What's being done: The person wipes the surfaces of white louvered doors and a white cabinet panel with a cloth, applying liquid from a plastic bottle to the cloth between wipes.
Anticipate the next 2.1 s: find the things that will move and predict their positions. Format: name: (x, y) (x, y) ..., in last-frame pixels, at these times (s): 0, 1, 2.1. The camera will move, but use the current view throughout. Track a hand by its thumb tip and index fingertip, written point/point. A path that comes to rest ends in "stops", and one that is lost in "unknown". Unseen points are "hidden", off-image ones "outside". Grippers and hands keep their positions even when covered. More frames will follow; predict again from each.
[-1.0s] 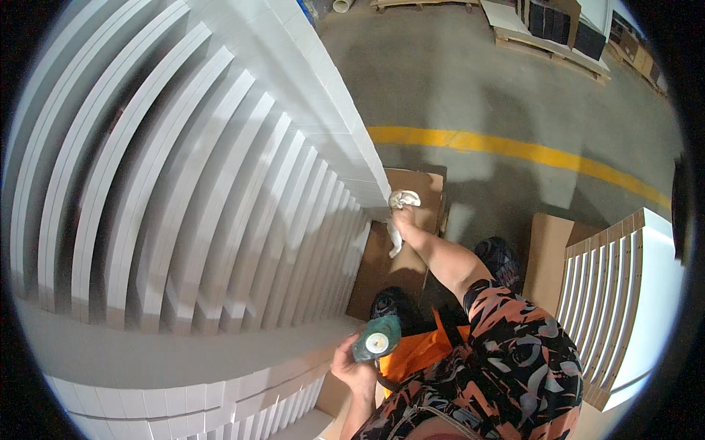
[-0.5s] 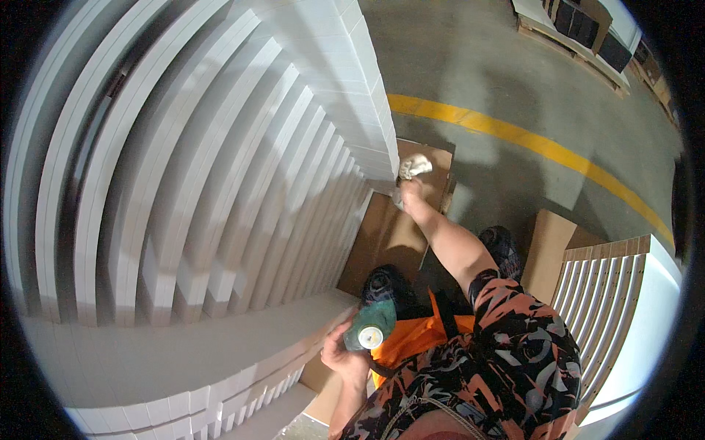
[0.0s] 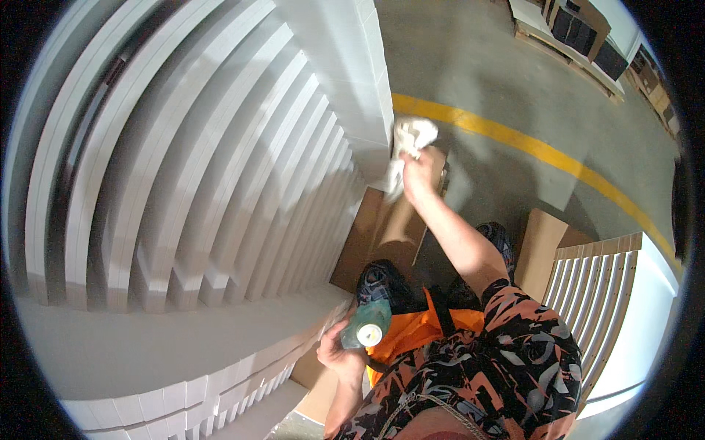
white cloth: (411, 143) (386, 145) (443, 238)
green plastic bottle: (367, 324) (376, 313) (370, 199)
left hand: (360, 327)/(347, 322) (365, 318)/(356, 306) (372, 202)/(387, 193)
right hand: (401, 152)/(402, 144) (398, 165)/(394, 150) (471, 235)/(441, 202)

